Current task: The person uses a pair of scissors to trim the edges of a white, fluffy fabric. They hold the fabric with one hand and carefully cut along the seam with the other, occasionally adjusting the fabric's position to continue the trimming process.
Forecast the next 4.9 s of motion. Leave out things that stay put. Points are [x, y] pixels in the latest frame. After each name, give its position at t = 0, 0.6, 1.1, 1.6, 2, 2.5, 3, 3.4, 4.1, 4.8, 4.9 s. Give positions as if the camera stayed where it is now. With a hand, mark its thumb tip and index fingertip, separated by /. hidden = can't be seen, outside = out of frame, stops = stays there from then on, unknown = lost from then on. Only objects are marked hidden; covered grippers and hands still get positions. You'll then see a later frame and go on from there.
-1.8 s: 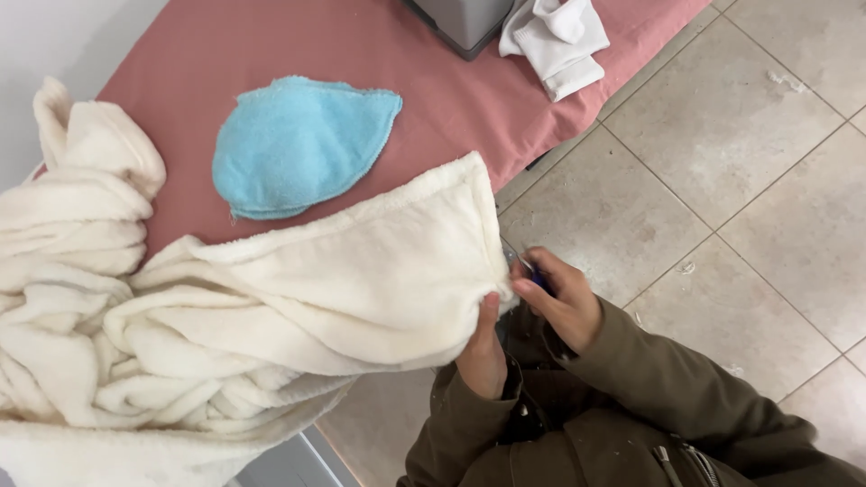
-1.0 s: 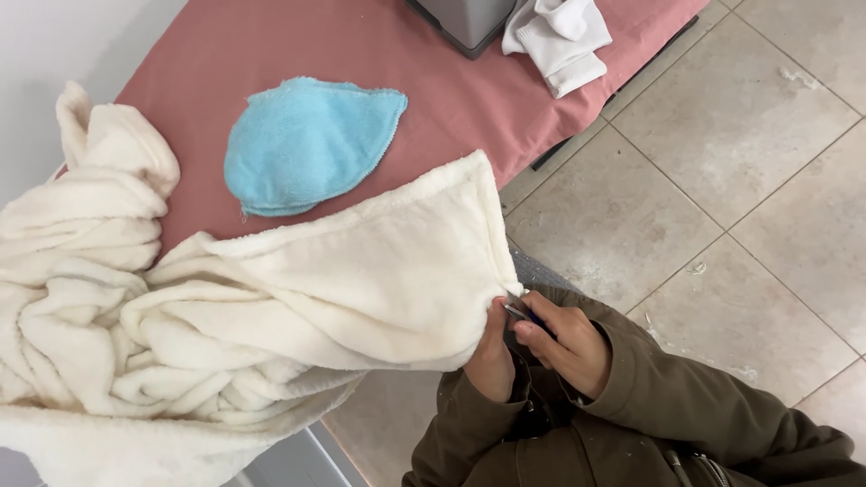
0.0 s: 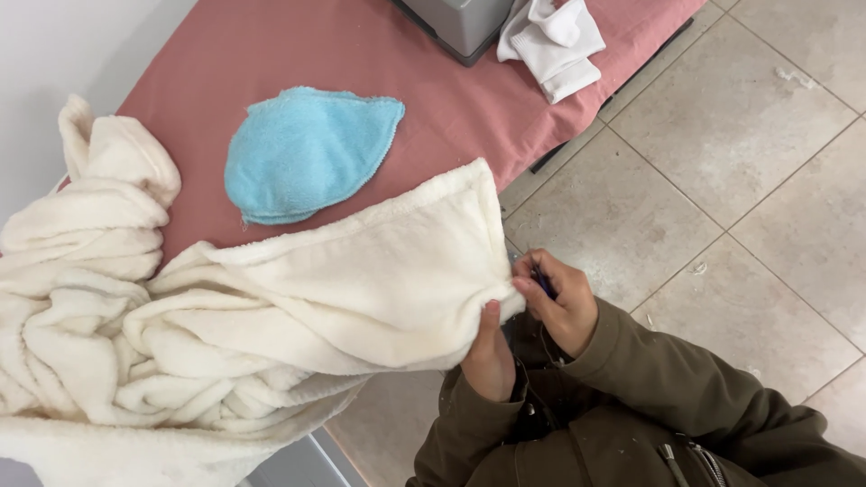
small dark blue scissors: [539, 277] [537, 272] [521, 310] [524, 309] [526, 301] [530, 282] [547, 268] [535, 282] [531, 320] [532, 306] [532, 303]
left hand: [492, 303]/[475, 273] [490, 295]/[485, 267] [486, 300]/[510, 289] [494, 305]/[518, 305] [508, 312]/[521, 299] [501, 302]/[512, 286] [478, 291]/[483, 262] [492, 296]/[504, 279] [499, 299]/[517, 298] stops
right hand: [515, 284]/[518, 287] [521, 277]/[519, 281] [515, 322]/[513, 315] [519, 319]/[518, 320] [519, 307]/[519, 319] [500, 306]/[515, 277] [529, 272]/[527, 275] [510, 288]/[516, 271] [525, 331]/[521, 309] [527, 315]/[533, 322] [526, 313]/[535, 322]

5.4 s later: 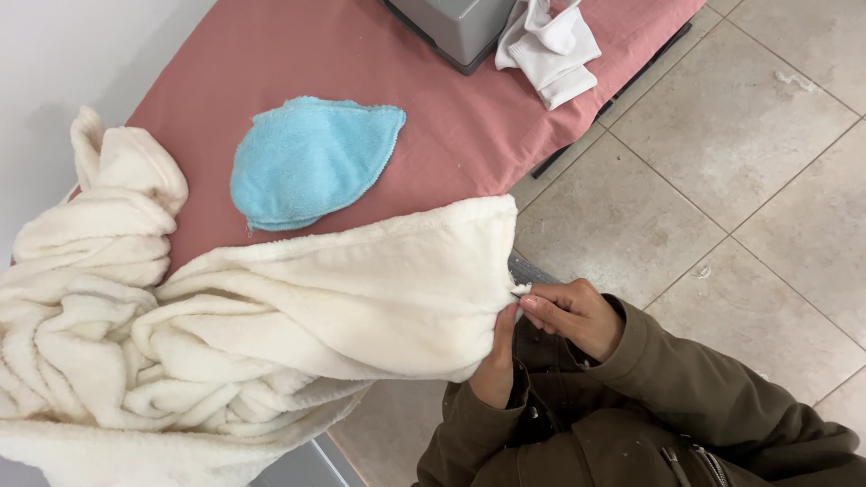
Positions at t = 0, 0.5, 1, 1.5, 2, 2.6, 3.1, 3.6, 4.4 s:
small dark blue scissors: [533, 298] [550, 278] [551, 293] [551, 281] [548, 308] [548, 305] [549, 305] [554, 296] [557, 305]
left hand: [510, 313]/[523, 306] [505, 304]/[513, 286] [505, 300]/[511, 287] [506, 300]/[505, 281] [513, 326]/[507, 297] [517, 310]/[525, 299] [517, 313]/[522, 300] [513, 309]/[517, 291] [506, 305]/[503, 279]
right hand: [529, 300]/[540, 329] [525, 290]/[529, 284] [525, 299]/[532, 280] [535, 287]/[537, 285] [535, 318]/[535, 302] [535, 316]/[534, 305] [533, 315]/[534, 312] [539, 303]/[538, 307] [532, 300]/[539, 288]

